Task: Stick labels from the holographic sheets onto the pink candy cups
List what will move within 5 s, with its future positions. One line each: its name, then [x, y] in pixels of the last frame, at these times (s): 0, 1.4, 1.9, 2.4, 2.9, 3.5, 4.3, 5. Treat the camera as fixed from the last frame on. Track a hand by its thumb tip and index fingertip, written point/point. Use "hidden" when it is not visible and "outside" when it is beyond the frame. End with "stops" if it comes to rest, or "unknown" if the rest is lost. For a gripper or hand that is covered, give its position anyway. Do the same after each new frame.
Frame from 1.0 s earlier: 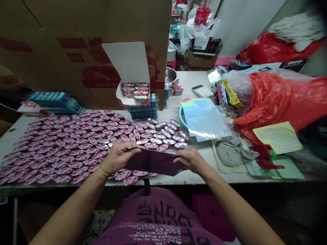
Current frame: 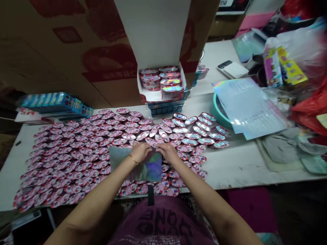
left hand: [152, 149]/[151, 152] [151, 145]/[151, 147] [151, 146]/[150, 147] [154, 153]/[154, 148] [160, 165]/[161, 157] [160, 165]/[160, 157] [159, 166]/[158, 157] [151, 160]/[152, 153]
right hand: [156, 149]/[153, 149] [157, 151]/[155, 147] [159, 151]/[157, 151] [156, 147]/[157, 149] [154, 145]/[155, 146] [154, 146]/[154, 147] [160, 149]/[160, 151] [162, 149]/[161, 151]

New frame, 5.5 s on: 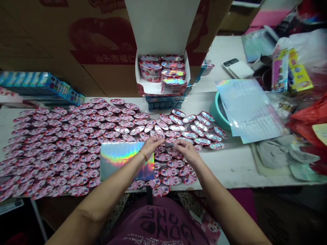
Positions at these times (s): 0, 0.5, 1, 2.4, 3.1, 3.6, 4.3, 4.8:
holographic label strip: [170, 143] [174, 134] stops
holographic label strip: hidden hidden hidden [163, 128] [166, 119] [163, 124] stops
left hand: [165, 140]/[164, 140] [169, 132]/[168, 133] [163, 131]/[162, 126] [160, 127]/[159, 124] [161, 115]/[161, 110] [137, 146]/[135, 142] [138, 144]/[137, 145] [162, 143]/[162, 140]
right hand: [174, 146]/[175, 147] [181, 133]/[181, 136] [184, 132]/[185, 130] [171, 128]/[170, 129] [173, 120]/[173, 120] [164, 129]/[162, 125] [146, 152]/[143, 151] [173, 143]/[172, 143]

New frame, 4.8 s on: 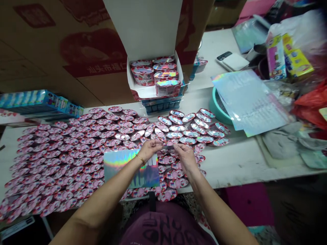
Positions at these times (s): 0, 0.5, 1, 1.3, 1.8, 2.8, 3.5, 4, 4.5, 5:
holographic label sheet: [131, 169] [131, 169] [131, 169] [132, 169] [131, 174] [129, 171] [129, 171] [131, 173] [137, 172] [138, 173]
holographic label strip: hidden hidden hidden hidden hidden hidden hidden hidden [141, 153] [151, 163]
left hand: [164, 147]/[164, 143] [166, 144]/[164, 139] [154, 144]/[153, 138] [139, 151]/[137, 149] [136, 155]/[134, 156] [177, 152]/[176, 146] [178, 146]/[178, 139] [137, 154]/[135, 155] [139, 155]/[139, 156] [143, 150]/[146, 150]
right hand: [174, 145]/[173, 145] [178, 140]/[177, 142] [176, 146]/[171, 142] [172, 150]/[165, 145] [142, 157]/[138, 153] [190, 151]/[189, 150] [192, 146]/[192, 146] [148, 157]/[146, 150] [143, 161]/[141, 158] [162, 166]/[161, 167]

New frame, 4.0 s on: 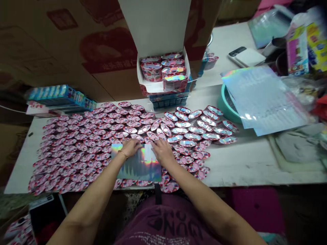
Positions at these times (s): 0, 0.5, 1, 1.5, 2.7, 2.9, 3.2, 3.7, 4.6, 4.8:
holographic label sheet: [136, 162] [142, 162] [143, 163] [143, 160] [143, 165] [141, 167] [141, 163] [144, 158] stops
holographic label strip: hidden [146, 147] [157, 156] [179, 152] [183, 149] stops
holographic label strip: hidden hidden hidden hidden hidden hidden hidden [167, 133] [169, 123] [168, 121]
left hand: [143, 146]/[141, 147] [144, 146]/[145, 148] [149, 142]/[151, 143] [177, 148]/[176, 143] [130, 151]/[129, 154] [130, 150]/[129, 154] [132, 148]/[131, 150] [160, 127]/[161, 125] [161, 117]/[160, 110] [147, 123]/[146, 121]
right hand: [153, 149]/[151, 142] [148, 152]/[146, 149] [166, 156]/[164, 158] [189, 154]/[189, 155] [140, 149]/[136, 145] [140, 152]/[138, 150] [144, 153]/[144, 154] [173, 132]/[172, 135] [175, 123]/[175, 122] [173, 125]/[171, 123]

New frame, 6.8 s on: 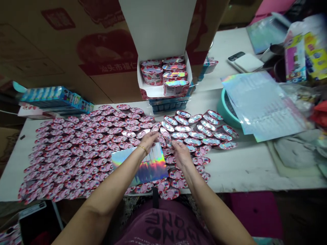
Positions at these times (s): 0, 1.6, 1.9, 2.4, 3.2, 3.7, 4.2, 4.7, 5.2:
holographic label sheet: [139, 165] [138, 166] [140, 168] [146, 168] stops
holographic label strip: hidden hidden hidden hidden [155, 138] [153, 127] [154, 127] [156, 128] [156, 129]
left hand: [161, 133]/[161, 134] [133, 152]/[131, 150] [133, 154]/[134, 154] [136, 154]/[135, 156] [151, 140]/[151, 137] [150, 130]/[149, 127] [152, 131]/[151, 130] [153, 131]/[152, 134] [144, 139]/[141, 135]
right hand: [173, 142]/[173, 142] [166, 143]/[162, 138] [134, 156]/[131, 148] [142, 156]/[138, 153] [160, 136]/[159, 138] [155, 125]/[159, 125] [155, 125]/[159, 125] [159, 123]/[160, 124] [161, 121]/[160, 119]

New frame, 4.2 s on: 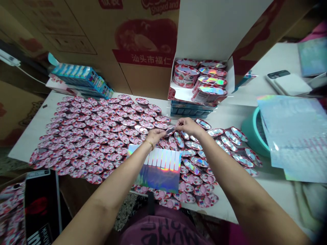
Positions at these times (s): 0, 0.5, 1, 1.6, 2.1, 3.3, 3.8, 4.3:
holographic label sheet: [153, 167] [153, 167] [153, 167] [154, 168] [153, 179] [153, 176] [154, 176] [155, 173]
left hand: [168, 133]/[166, 132] [166, 133]/[164, 136] [157, 139]/[155, 134] [139, 149]/[137, 151] [141, 153]/[141, 154] [157, 122]/[157, 115] [133, 155]/[131, 155] [136, 151]/[134, 153]
right hand: [173, 128]/[177, 129] [175, 126]/[176, 127] [178, 125]/[177, 123] [145, 150]/[144, 144] [148, 159]/[146, 160] [167, 125]/[167, 125] [144, 151]/[142, 148] [144, 158]/[142, 158]

